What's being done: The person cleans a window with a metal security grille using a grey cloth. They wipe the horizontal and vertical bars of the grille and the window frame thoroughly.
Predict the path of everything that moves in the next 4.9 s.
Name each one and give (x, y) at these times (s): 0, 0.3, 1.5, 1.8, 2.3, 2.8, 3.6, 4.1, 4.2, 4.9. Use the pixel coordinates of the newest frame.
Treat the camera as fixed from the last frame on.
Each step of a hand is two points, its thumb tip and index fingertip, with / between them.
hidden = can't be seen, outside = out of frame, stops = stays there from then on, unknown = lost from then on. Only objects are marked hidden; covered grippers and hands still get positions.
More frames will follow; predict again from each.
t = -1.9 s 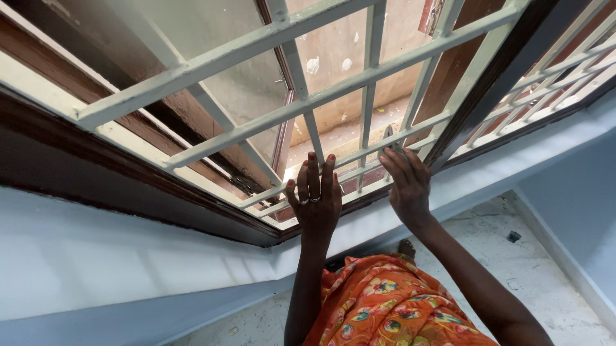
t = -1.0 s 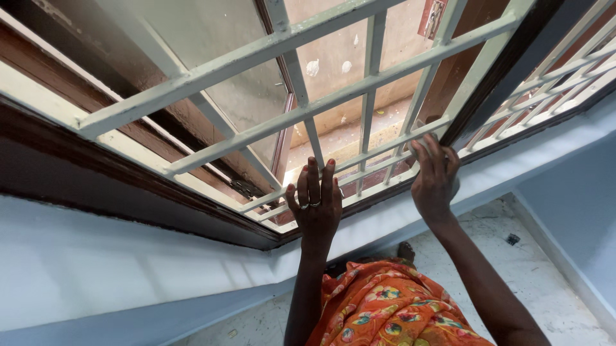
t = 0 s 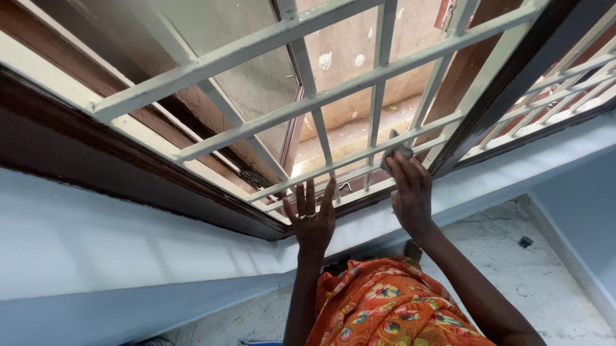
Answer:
grey cloth: (395, 156) (367, 173) (322, 180) (321, 188) (287, 198) (295, 194) (320, 185) (351, 185) (364, 176) (378, 202)
left hand: (329, 199)/(330, 182) (310, 210)/(301, 195) (305, 218)/(285, 204) (307, 221)/(284, 208) (303, 221)/(275, 214) (298, 220)/(275, 207) (302, 215)/(283, 199) (320, 211)/(308, 197) (327, 209)/(316, 192) (333, 204)/(319, 183)
right hand: (402, 187)/(388, 162) (375, 198)/(359, 179) (344, 204)/(319, 187) (338, 214)/(313, 199) (296, 226)/(278, 201) (300, 219)/(281, 194) (324, 208)/(307, 182) (361, 202)/(339, 184) (372, 196)/(350, 179) (382, 176)/(372, 156)

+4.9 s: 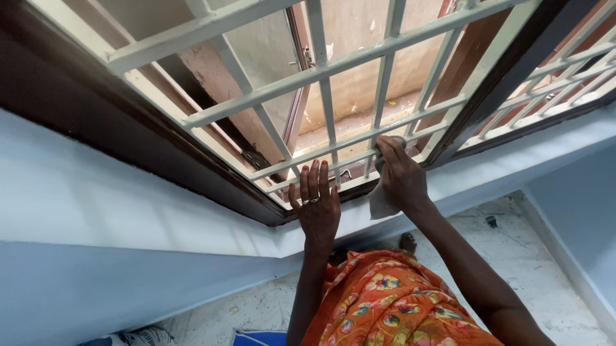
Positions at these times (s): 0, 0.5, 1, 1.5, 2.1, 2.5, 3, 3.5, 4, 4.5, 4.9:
grey cloth: (383, 185) (405, 177) (420, 164) (416, 146) (389, 142) (390, 146) (429, 147) (396, 160) (393, 177) (388, 162) (388, 160)
right hand: (388, 159)/(379, 138) (406, 158)/(395, 138) (430, 149)/(435, 132) (429, 127)/(432, 115) (420, 126)/(424, 110) (414, 130)/(423, 120) (453, 140)/(451, 134) (418, 148)/(416, 140) (404, 161)/(408, 147) (407, 143)/(413, 129) (405, 142)/(410, 133)

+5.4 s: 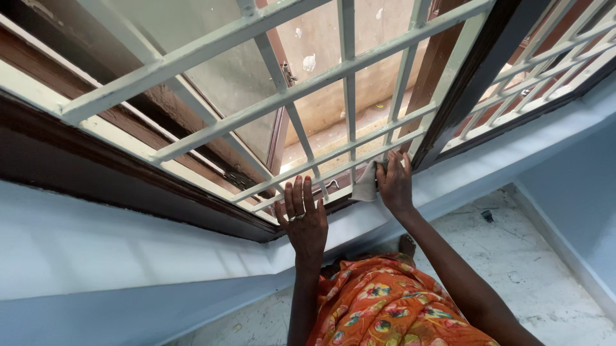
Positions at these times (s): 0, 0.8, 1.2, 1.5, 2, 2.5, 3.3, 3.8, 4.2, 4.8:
grey cloth: (367, 183) (370, 172) (370, 188) (344, 203) (340, 189) (335, 189) (335, 187) (347, 202) (327, 202) (327, 202)
left hand: (322, 200)/(307, 179) (323, 201)/(307, 181) (321, 203)/(305, 183) (322, 203)/(305, 183) (321, 204)/(306, 184) (321, 202)/(305, 183) (319, 204)/(303, 185) (318, 206)/(303, 186) (312, 205)/(303, 186) (332, 224)/(318, 205)
right hand: (380, 166)/(388, 154) (388, 153)/(384, 145) (386, 178)/(389, 164) (358, 186)/(360, 169) (354, 175)/(350, 167) (347, 169)/(348, 158) (347, 170)/(343, 157) (355, 186)/(355, 175) (336, 190)/(331, 180) (331, 201)/(325, 188)

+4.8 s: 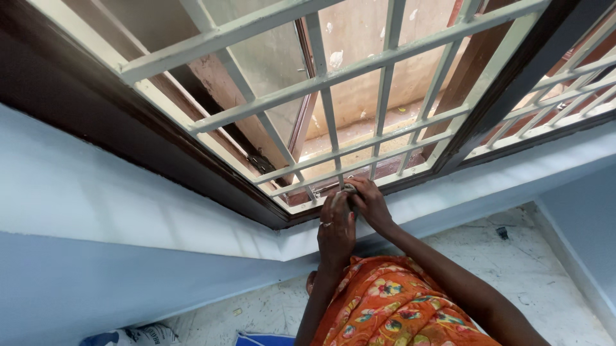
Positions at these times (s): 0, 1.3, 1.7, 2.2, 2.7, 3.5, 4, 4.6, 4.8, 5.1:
grey cloth: (348, 191) (345, 172) (332, 156) (343, 173) (332, 164) (329, 237) (319, 215) (323, 201) (326, 222) (315, 203)
left hand: (352, 213)/(341, 192) (347, 192)/(335, 176) (339, 180)/(337, 171) (345, 191)/(341, 178) (344, 180)/(339, 174) (331, 236)/(320, 226) (313, 228)/(309, 220) (317, 215)/(313, 208) (314, 218)/(311, 214) (316, 205)/(299, 200)
right hand: (352, 193)/(348, 179) (355, 188)/(355, 175) (353, 177)/(351, 168) (353, 187)/(355, 179) (354, 178)/(351, 168) (334, 233)/(328, 215) (336, 217)/(330, 205) (330, 211)/(326, 199) (332, 219)/(331, 205) (329, 204)/(327, 192)

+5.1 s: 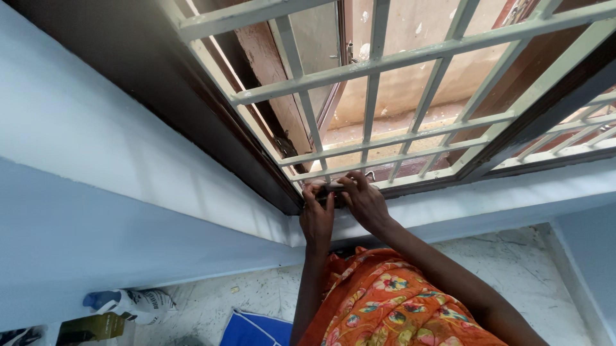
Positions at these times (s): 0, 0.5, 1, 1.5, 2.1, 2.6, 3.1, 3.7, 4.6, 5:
grey cloth: (330, 193) (337, 183) (345, 189) (349, 173) (348, 188) (341, 174) (344, 188) (362, 194) (397, 198) (411, 211)
left hand: (330, 195)/(314, 188) (334, 189)/(322, 180) (334, 186)/(324, 177) (332, 174)/(323, 169) (332, 184)/(322, 176) (328, 178)/(321, 179) (328, 195)/(320, 189) (347, 200)/(349, 186) (357, 197)/(338, 176) (400, 221)/(376, 173)
right hand: (344, 195)/(344, 183) (347, 199)/(342, 181) (359, 213)/(351, 201) (385, 189)/(375, 180) (383, 168)/(381, 148) (384, 171)/(378, 150) (385, 172)/(380, 150) (393, 186)/(383, 156) (419, 187)/(421, 170) (417, 194)/(417, 184)

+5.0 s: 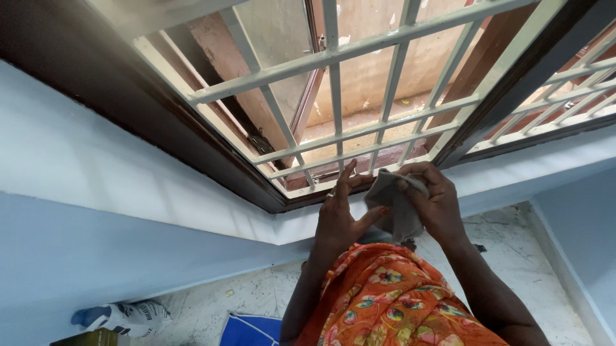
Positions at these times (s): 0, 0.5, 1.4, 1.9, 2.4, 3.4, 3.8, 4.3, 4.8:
grey cloth: (396, 202) (400, 203) (399, 161) (430, 116) (424, 121) (474, 114) (502, 89) (503, 83) (479, 107)
left hand: (385, 212)/(358, 167) (362, 201)/(358, 190) (390, 157)/(401, 136) (395, 146)/(407, 123) (362, 146)/(362, 123) (358, 141)/(362, 119) (359, 140)/(360, 119) (410, 147)/(411, 135) (443, 87)/(448, 60)
right hand: (400, 185)/(400, 174) (447, 160)/(444, 155) (400, 157)/(416, 148) (380, 141)/(391, 117) (389, 145)/(394, 123) (456, 126)/(470, 109) (474, 100)/(518, 78) (476, 90)/(533, 66) (466, 103)/(502, 85)

